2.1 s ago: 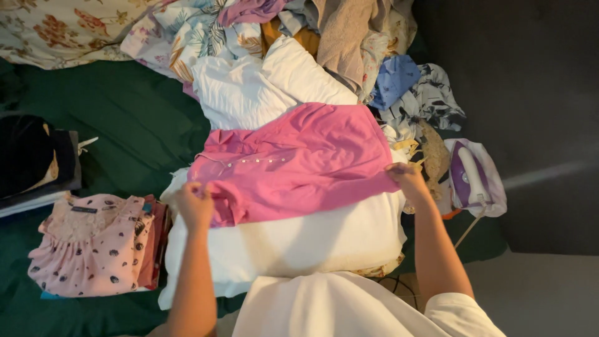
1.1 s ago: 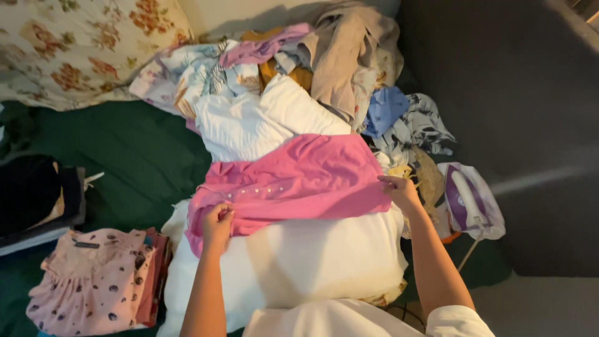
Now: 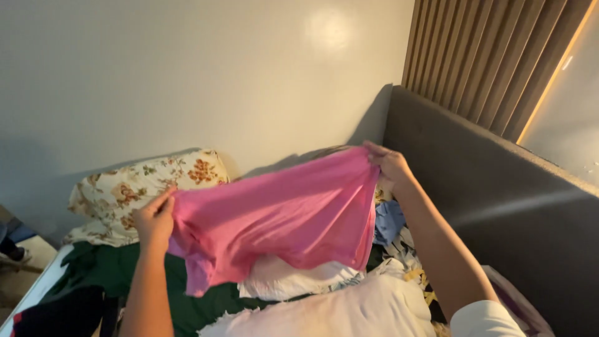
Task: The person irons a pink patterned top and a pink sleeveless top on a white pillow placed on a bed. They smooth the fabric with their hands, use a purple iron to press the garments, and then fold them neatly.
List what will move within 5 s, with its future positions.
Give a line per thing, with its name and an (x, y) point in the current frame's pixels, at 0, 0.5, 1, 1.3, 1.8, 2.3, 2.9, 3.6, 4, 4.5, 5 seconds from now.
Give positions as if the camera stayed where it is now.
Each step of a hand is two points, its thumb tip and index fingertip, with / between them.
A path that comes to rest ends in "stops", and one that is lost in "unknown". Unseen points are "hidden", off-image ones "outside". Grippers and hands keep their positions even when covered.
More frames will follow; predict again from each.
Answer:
pink buttoned top: (276, 217) (277, 238) (277, 237) (265, 227) (297, 234) (283, 328) (284, 332) outside outside outside outside
left hand: (173, 198)/(173, 189) (177, 201)/(180, 196) (173, 189)/(178, 185) (153, 172)/(156, 177) (157, 292)/(151, 317) outside outside outside outside outside outside
right hand: (367, 162)/(364, 145) (367, 157)/(365, 148) (376, 152)/(370, 146) (380, 139)/(368, 138) (438, 188)/(430, 189) outside outside outside (394, 333)/(392, 327) (360, 316)/(359, 316) (355, 297)/(361, 289)

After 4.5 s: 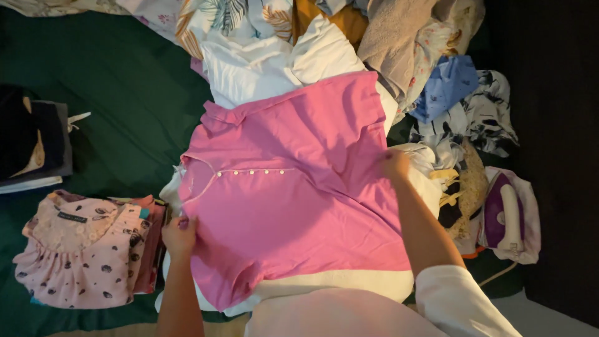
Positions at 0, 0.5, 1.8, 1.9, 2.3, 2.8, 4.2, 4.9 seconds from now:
pink buttoned top: (295, 185) (298, 184) (305, 179) (303, 182) (304, 179) (299, 180) (304, 177) (304, 170)
left hand: (197, 217)/(187, 218) (193, 210)/(180, 211) (248, 279)/(227, 269) (250, 286)/(232, 272) (241, 284)/(235, 274) (233, 285)/(227, 283) (202, 244)/(203, 245) (200, 184)/(196, 185)
right hand: (382, 159)/(381, 158) (388, 146)/(398, 138) (406, 225)/(407, 213) (361, 245)/(354, 227) (262, 264)/(264, 252) (271, 264)/(274, 265) (256, 286)/(263, 282) (236, 295)/(244, 300)

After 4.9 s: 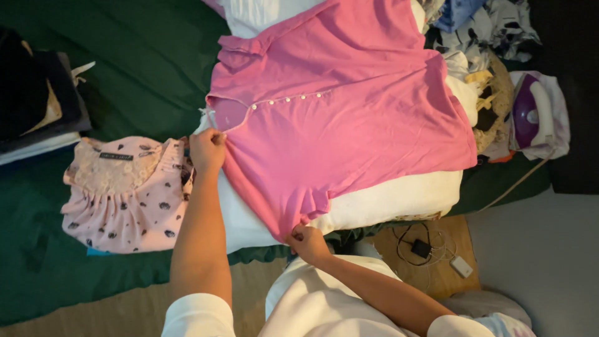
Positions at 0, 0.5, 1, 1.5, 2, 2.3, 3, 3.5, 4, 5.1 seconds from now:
pink buttoned top: (337, 108) (338, 111) (342, 116) (342, 111) (346, 118) (347, 121) (360, 116) (358, 113) (339, 114) (352, 107)
purple and white iron: (533, 112) (533, 112) (533, 112) (533, 112) (533, 112) (533, 112) (535, 128) (529, 139) (489, 151) (310, 183)
left hand: (225, 137)/(221, 138) (305, 186)/(296, 186) (337, 199)/(336, 192) (314, 204)/(312, 195) (310, 212)/(310, 209) (349, 212)/(345, 204) (436, 197)/(432, 188) (457, 193)/(457, 192) (358, 196)/(350, 179) (311, 211)/(317, 196)
right hand: (285, 239)/(292, 243) (332, 218)/(328, 214) (449, 149)/(460, 141) (450, 160)/(450, 155) (461, 177)/(456, 171) (451, 127)/(446, 133) (523, 141)/(539, 128) (530, 140)/(531, 144) (495, 168)/(494, 141) (310, 185)/(296, 167)

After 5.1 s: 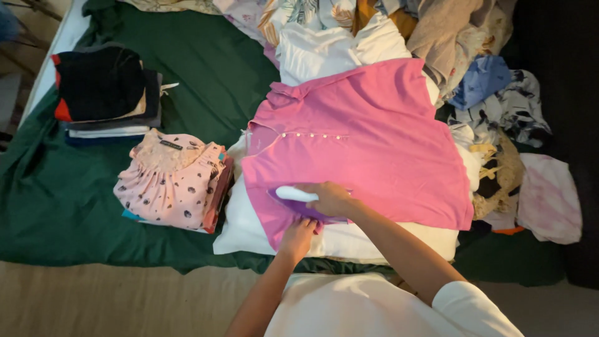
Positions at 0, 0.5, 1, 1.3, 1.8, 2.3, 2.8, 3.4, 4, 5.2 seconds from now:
purple and white iron: (307, 201) (294, 193) (289, 193) (307, 218) (321, 187) (322, 187) (305, 194) (306, 200) (306, 207) (308, 212)
left hand: (307, 236)/(316, 224) (284, 227)/(268, 224) (275, 232)/(276, 236) (269, 232)/(274, 236) (320, 217)/(321, 221) (325, 210)/(322, 216) (309, 215)/(310, 217) (312, 222)/(307, 223) (292, 230)/(297, 233) (292, 226)/(295, 225)
right hand: (307, 205)/(298, 187) (303, 199)/(295, 180) (299, 200)/(293, 184) (318, 214)/(303, 199) (332, 188)/(324, 167) (332, 187)/(324, 166) (313, 194)/(301, 175) (313, 204)/(297, 188) (312, 207)/(298, 194) (312, 212)/(295, 198)

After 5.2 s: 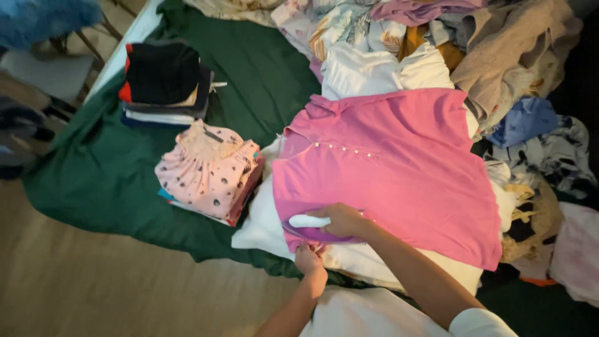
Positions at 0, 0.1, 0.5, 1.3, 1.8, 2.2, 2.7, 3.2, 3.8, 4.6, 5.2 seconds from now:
pink buttoned top: (386, 170) (384, 168) (382, 168) (384, 166) (376, 172) (371, 168) (368, 168) (373, 168) (377, 165) (368, 172) (367, 172)
purple and white iron: (318, 227) (319, 221) (321, 219) (329, 210) (449, 227) (466, 233) (365, 213) (349, 213) (351, 214) (362, 229) (383, 226)
left hand: (301, 243)/(303, 242) (299, 241)/(305, 242) (301, 240)/(305, 241) (297, 236)/(304, 235) (287, 238)/(291, 238) (294, 226)/(302, 235) (313, 225)/(313, 229) (319, 230)/(309, 229) (324, 233)/(319, 248) (311, 233)/(310, 243) (328, 237)/(314, 233)
right hand: (322, 230)/(307, 214) (327, 223)/(310, 203) (327, 225)/(315, 203) (335, 214)/(330, 189) (450, 226)/(467, 214) (458, 232)/(476, 216) (370, 218)/(364, 193) (351, 219)/(343, 199) (352, 219)/(344, 200) (364, 236)/(367, 219) (383, 227)/(391, 208)

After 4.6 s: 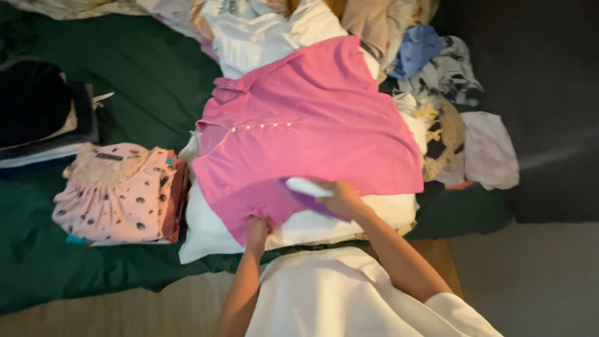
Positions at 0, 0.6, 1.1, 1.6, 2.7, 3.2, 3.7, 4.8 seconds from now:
pink buttoned top: (307, 137) (305, 137) (303, 139) (300, 142) (308, 141) (309, 139) (304, 135) (295, 136)
purple and white iron: (313, 196) (331, 187) (319, 176) (338, 174) (308, 179) (342, 160) (264, 178) (239, 197)
left hand: (268, 212)/(271, 222) (285, 212)/(271, 212) (283, 216)/(269, 217) (280, 221)/(265, 222) (283, 221)/(267, 221) (286, 217)/(273, 219) (270, 218)/(273, 234) (235, 238)/(242, 239)
right hand: (316, 202)/(315, 185) (331, 188)/(334, 168) (315, 180)/(318, 157) (333, 175)/(335, 156) (307, 187)/(305, 166) (341, 167)/(340, 146) (266, 186)/(258, 167) (242, 199)/(234, 182)

